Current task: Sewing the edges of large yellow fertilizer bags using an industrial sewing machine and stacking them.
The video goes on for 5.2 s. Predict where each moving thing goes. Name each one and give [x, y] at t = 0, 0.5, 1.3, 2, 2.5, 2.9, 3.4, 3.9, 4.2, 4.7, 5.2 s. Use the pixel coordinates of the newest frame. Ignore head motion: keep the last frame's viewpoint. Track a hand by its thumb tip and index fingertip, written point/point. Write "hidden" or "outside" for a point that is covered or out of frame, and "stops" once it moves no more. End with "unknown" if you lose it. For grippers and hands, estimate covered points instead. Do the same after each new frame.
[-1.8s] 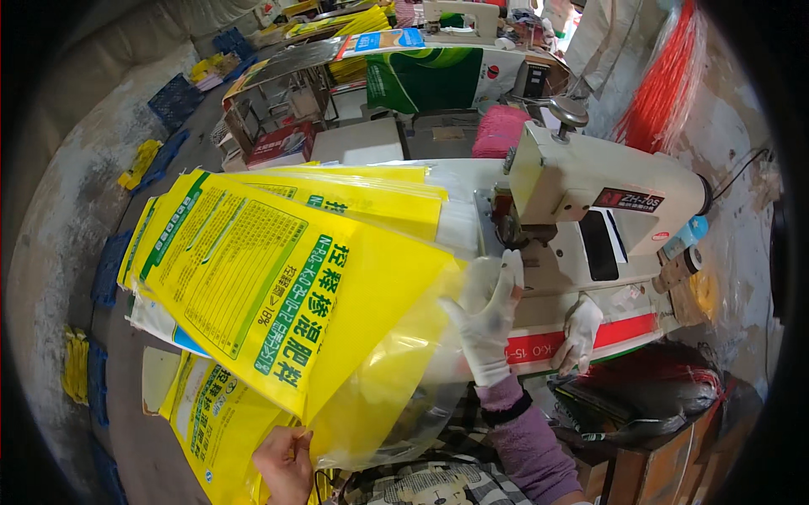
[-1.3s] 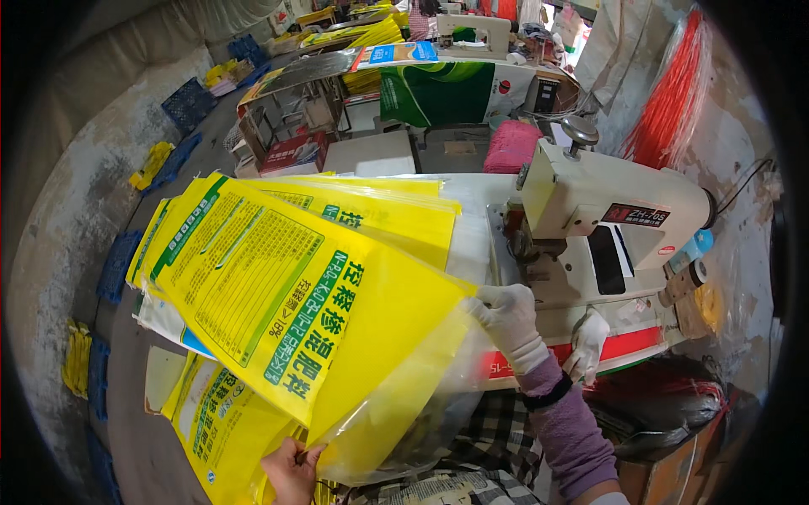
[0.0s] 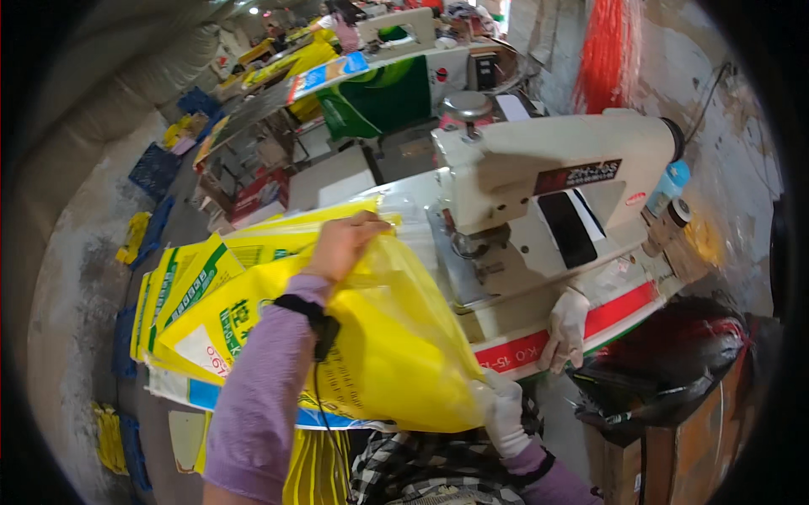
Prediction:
yellow fertilizer bag: [335, 335] [368, 326] [359, 229] [362, 232] [359, 231] [361, 269] [381, 290] [383, 307] [369, 318] [397, 269] [384, 281]
left hand: [361, 240]/[378, 231] [421, 261]/[439, 259] [414, 279]/[432, 261] [435, 306]/[435, 297] [374, 293]/[383, 281] [381, 387]/[355, 365] [462, 382]/[464, 376] [449, 411]/[446, 399] [453, 437]/[465, 420] [380, 346]/[375, 336] [432, 386]/[429, 379]
right hand: [471, 380]/[465, 367] [508, 404]/[499, 382] [468, 309]/[464, 291] [464, 316]/[460, 316] [466, 326]/[467, 304] [475, 321]/[474, 304] [468, 323]/[461, 311] [469, 396]/[463, 378] [472, 361]/[472, 334] [460, 335]/[470, 300] [454, 326]/[462, 306]

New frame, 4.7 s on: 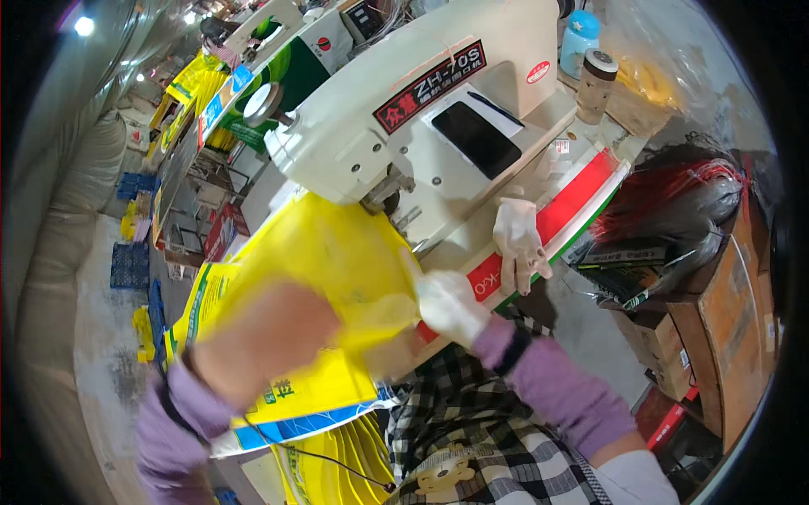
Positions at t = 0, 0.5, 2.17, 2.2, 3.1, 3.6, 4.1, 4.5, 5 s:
yellow fertilizer bag: [316, 265] [309, 281] [294, 293] [281, 293] [267, 332] [272, 335] [284, 316] [270, 290] [259, 383]
left hand: [324, 343]/[318, 336] [386, 361]/[379, 356] [177, 282]/[181, 273] [167, 276]/[171, 267] [317, 237]/[326, 227] [404, 258]/[387, 233] [258, 408]/[225, 360] [257, 368]/[249, 344] [285, 450]/[269, 453]
right hand: [414, 292]/[409, 254] [406, 285]/[407, 261] [370, 373]/[378, 360] [371, 368]/[378, 356] [425, 372]/[449, 387] [424, 389]/[456, 395] [426, 324]/[441, 311] [351, 320]/[370, 313] [239, 309]/[224, 268]

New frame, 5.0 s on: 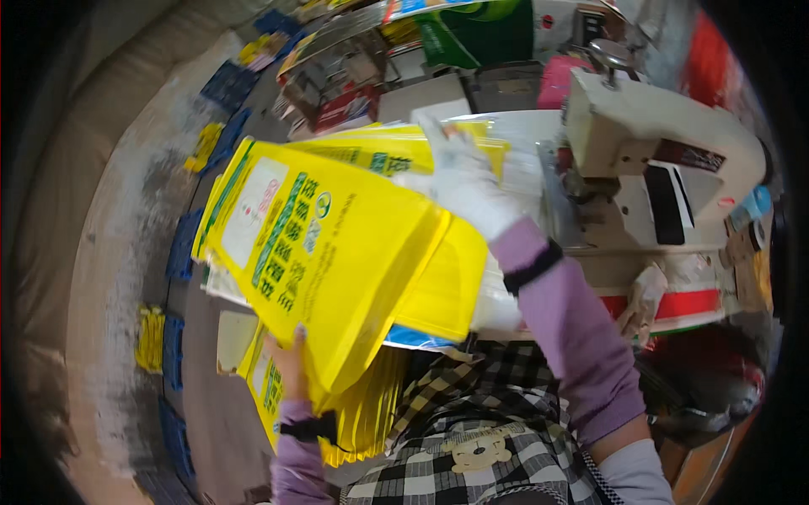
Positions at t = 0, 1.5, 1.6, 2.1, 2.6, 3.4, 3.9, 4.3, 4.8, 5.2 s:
yellow fertilizer bag: [322, 252] [323, 381] [325, 380] [324, 379] [325, 380] [309, 373] [319, 372] [321, 372] [271, 360] [271, 360]
dark plywood board: hidden hidden hidden hidden hidden hidden [401, 397] [376, 432] [310, 425] [361, 387]
stack of yellow bags: [348, 410] [330, 396] [336, 395] [330, 392] [332, 392] [301, 380] [314, 390] [319, 391] [269, 375] [269, 375]
left hand: [299, 330]/[277, 322] [327, 448]/[324, 438] [334, 448]/[331, 440] [335, 449]/[346, 441] [345, 450]/[346, 440] [362, 447]/[345, 436] [351, 439]/[334, 428] [364, 440]/[345, 426] [360, 447]/[355, 433] [375, 441]/[373, 430]
right hand: [411, 172]/[430, 126] [401, 375]/[400, 368] [397, 386]/[393, 381] [387, 378]/[378, 370] [429, 361]/[431, 355] [414, 365]/[415, 365] [406, 370]/[409, 375] [384, 422]/[386, 430] [339, 396]/[347, 404] [397, 357]/[398, 366]

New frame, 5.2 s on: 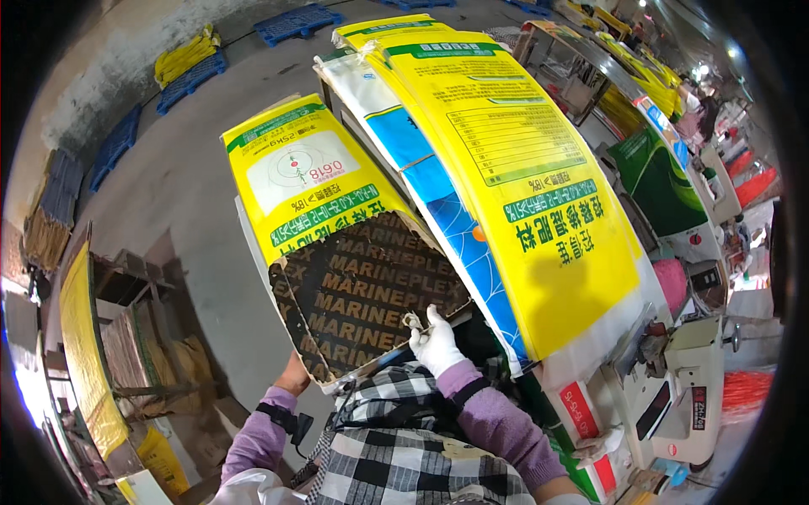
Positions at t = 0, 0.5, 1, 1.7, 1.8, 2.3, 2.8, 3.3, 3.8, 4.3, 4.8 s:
yellow fertilizer bag: [531, 183] [531, 183] [531, 183] [535, 188] [534, 179] [531, 171] [536, 184] [527, 177] [508, 196] [503, 197] [472, 194]
dark plywood board: [369, 293] [386, 291] [555, 390] stops
left hand: [320, 346]/[324, 332] [315, 353]/[309, 332] [424, 301]/[440, 299] [577, 330]/[578, 329] [578, 339]/[578, 338] [566, 339]/[564, 342] [582, 320]/[589, 317] [567, 309]/[555, 313] [520, 320]/[536, 318] [451, 302]/[466, 298] [382, 301]/[403, 297]
right hand: [431, 305]/[420, 311] [425, 324]/[433, 300] [459, 391]/[454, 378] [585, 362]/[592, 352] [572, 359]/[579, 348] [576, 334]/[563, 339] [569, 339]/[575, 343] [540, 341]/[544, 325] [560, 312]/[556, 310] [607, 328]/[631, 332] [592, 312]/[598, 304]

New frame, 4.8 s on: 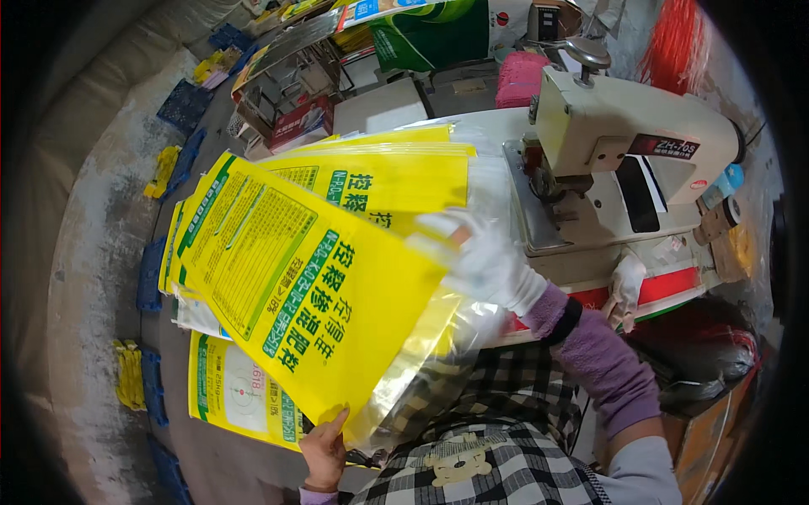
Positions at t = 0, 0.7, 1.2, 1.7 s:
yellow fertilizer bag: [310, 290] [445, 258] [459, 250] [407, 212]
left hand: [330, 428]/[334, 416] [502, 170]/[523, 169] [514, 175]/[521, 170] [492, 357]/[486, 357]
right hand: [439, 269]/[434, 258] [564, 340]/[566, 318] [552, 341]/[555, 316] [459, 324]/[449, 298]

